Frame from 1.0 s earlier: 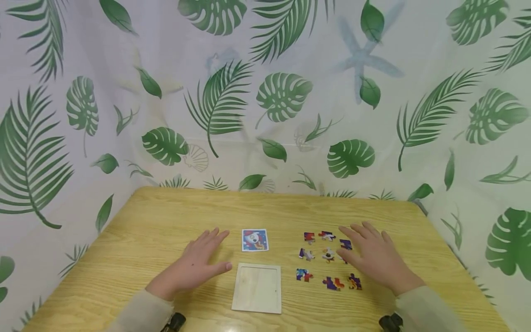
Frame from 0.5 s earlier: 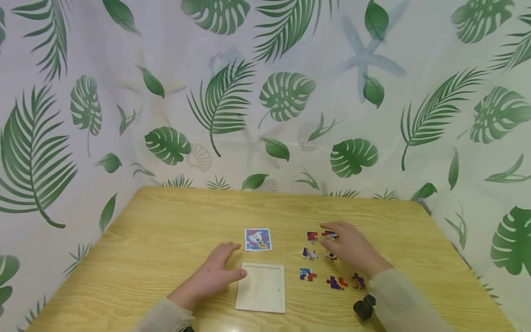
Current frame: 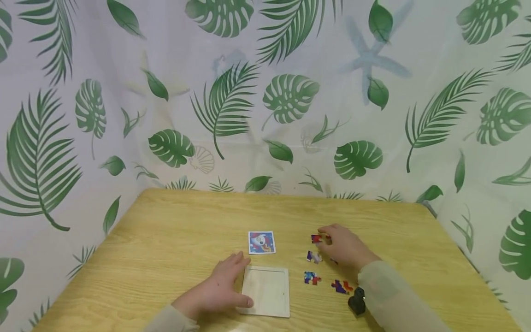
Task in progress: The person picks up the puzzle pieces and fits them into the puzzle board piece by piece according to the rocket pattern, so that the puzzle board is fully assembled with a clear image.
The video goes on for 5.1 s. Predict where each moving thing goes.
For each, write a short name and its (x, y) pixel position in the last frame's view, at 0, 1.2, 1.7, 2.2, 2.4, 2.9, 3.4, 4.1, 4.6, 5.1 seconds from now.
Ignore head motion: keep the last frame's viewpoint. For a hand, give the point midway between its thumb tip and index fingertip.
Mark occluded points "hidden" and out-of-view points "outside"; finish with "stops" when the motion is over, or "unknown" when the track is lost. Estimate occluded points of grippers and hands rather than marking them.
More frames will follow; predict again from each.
red and purple corner puzzle piece: (316, 239) (314, 241) (292, 238) (255, 277) stops
right hand: (322, 232) (320, 236) (301, 233) (268, 265) (265, 265) (264, 271) (263, 269) (266, 267) (273, 258) (333, 228)

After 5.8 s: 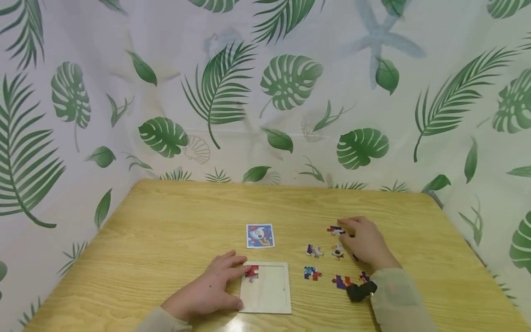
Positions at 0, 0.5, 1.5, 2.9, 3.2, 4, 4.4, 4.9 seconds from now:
red, white and purple edge puzzle piece: (336, 231) (336, 231) (324, 228) (265, 272) stops
right hand: (341, 222) (341, 226) (331, 220) (276, 258) (273, 260) (275, 260) (308, 235) (353, 225)

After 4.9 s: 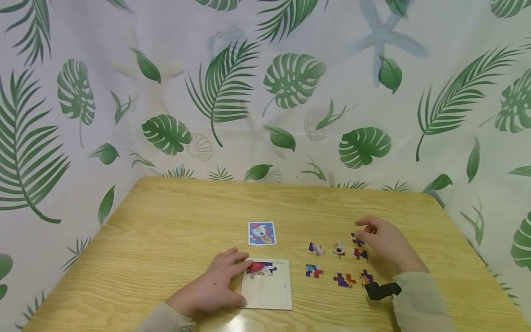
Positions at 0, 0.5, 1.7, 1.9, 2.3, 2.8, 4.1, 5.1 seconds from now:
purple corner puzzle piece: (358, 239) (358, 238) (330, 231) (307, 245) (281, 268) stops
right hand: (354, 224) (356, 231) (336, 223) (314, 234) (292, 253) (287, 254) (286, 262) (320, 239)

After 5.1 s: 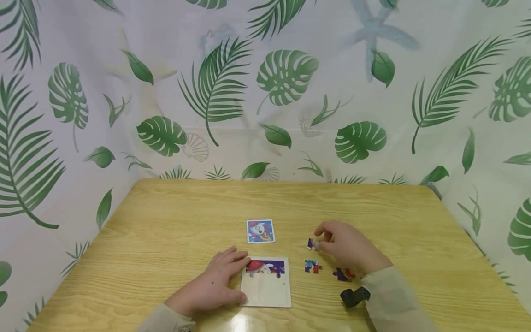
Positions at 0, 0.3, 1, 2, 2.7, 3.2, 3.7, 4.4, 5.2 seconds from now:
white and purple edge puzzle piece: (314, 244) (314, 244) (310, 247) (254, 279) stops
right hand: (319, 234) (322, 238) (317, 241) (267, 271) (266, 270) (267, 271) (267, 271) (295, 254) (315, 252)

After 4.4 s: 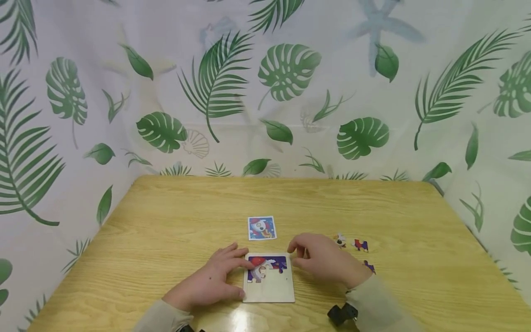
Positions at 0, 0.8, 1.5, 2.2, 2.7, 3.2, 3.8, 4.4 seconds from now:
blue and red corner puzzle piece: (317, 264) (319, 264) (320, 262) (276, 272) (258, 280) (257, 286) stops
right hand: (296, 250) (317, 248) (320, 254) (282, 264) (267, 273) (268, 276) (269, 282) (271, 282)

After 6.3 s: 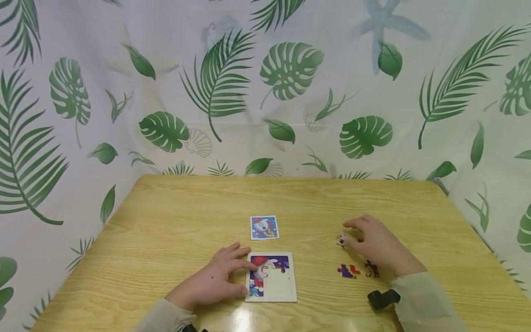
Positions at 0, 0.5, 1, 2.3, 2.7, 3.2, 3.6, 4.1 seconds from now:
white center puzzle piece with dark spot: (341, 241) (343, 241) (343, 242) (273, 270) (270, 273) stops
right hand: (344, 227) (342, 233) (343, 235) (281, 261) (277, 265) (278, 265) (280, 265) (284, 263)

